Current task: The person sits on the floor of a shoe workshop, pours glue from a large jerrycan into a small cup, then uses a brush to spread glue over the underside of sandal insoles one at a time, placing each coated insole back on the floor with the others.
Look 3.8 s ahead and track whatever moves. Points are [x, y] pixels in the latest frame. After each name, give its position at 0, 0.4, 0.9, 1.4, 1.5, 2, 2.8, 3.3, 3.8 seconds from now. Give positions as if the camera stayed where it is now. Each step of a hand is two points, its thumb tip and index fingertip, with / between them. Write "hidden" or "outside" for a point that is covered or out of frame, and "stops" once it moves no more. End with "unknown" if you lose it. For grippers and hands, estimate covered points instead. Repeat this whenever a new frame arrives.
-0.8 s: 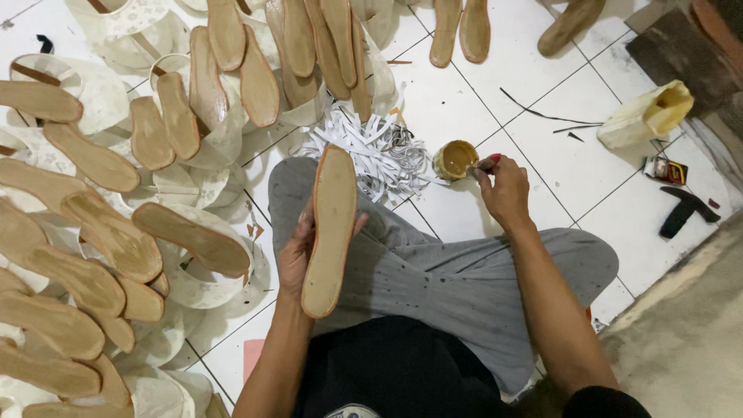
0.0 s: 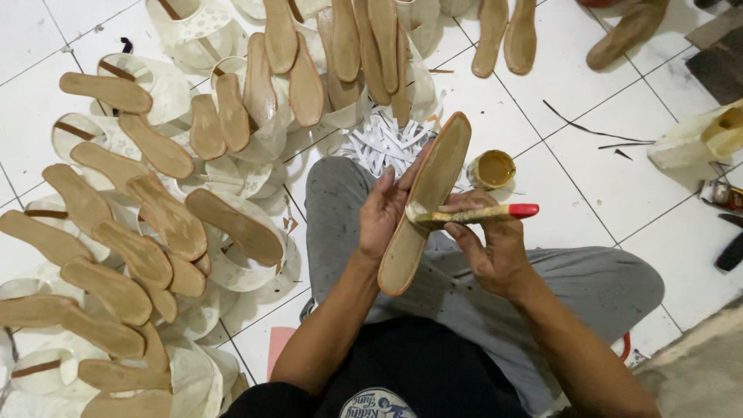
tan sandal insole: [425, 203] [394, 198] [310, 171] [381, 218] [392, 217] [413, 214] [388, 177] [400, 209] [390, 214]
glue brush with red-tipped handle: [474, 214] [425, 286] [511, 166] [522, 174] [549, 158] [511, 167] [447, 249] [442, 208] [479, 178]
left hand: [389, 169]/[434, 147] [383, 178]/[390, 142] [273, 199]/[318, 154] [341, 215]/[384, 178] [356, 213]/[395, 174] [384, 208]/[428, 170] [355, 173]/[387, 130] [368, 212]/[404, 163] [356, 220]/[401, 172]
right hand: [450, 226]/[447, 210] [425, 289]/[418, 270] [503, 168]/[511, 163] [511, 180]/[517, 179] [526, 167]/[524, 164] [483, 175]/[479, 164] [420, 260]/[419, 244] [429, 209]/[430, 192] [459, 180]/[464, 165]

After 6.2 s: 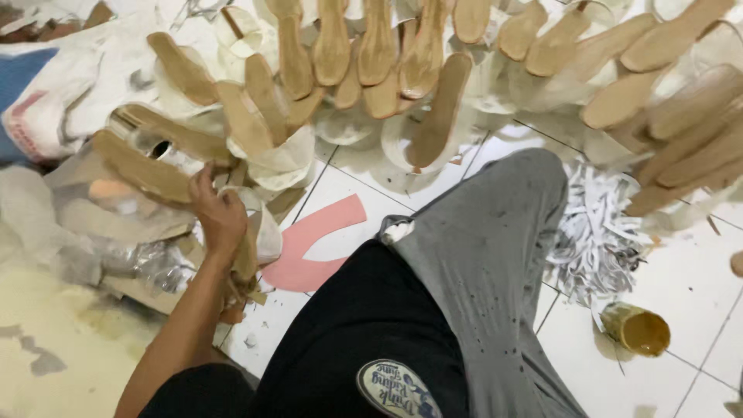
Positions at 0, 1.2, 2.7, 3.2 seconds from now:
glue brush with red-tipped handle: hidden [676, 400] [703, 402] outside
left hand: [229, 194]/[214, 161] [611, 211]/[631, 208] [623, 201]/[639, 158] [599, 192]/[608, 159]
right hand: outside [666, 390]/[689, 396] outside/[705, 395] outside

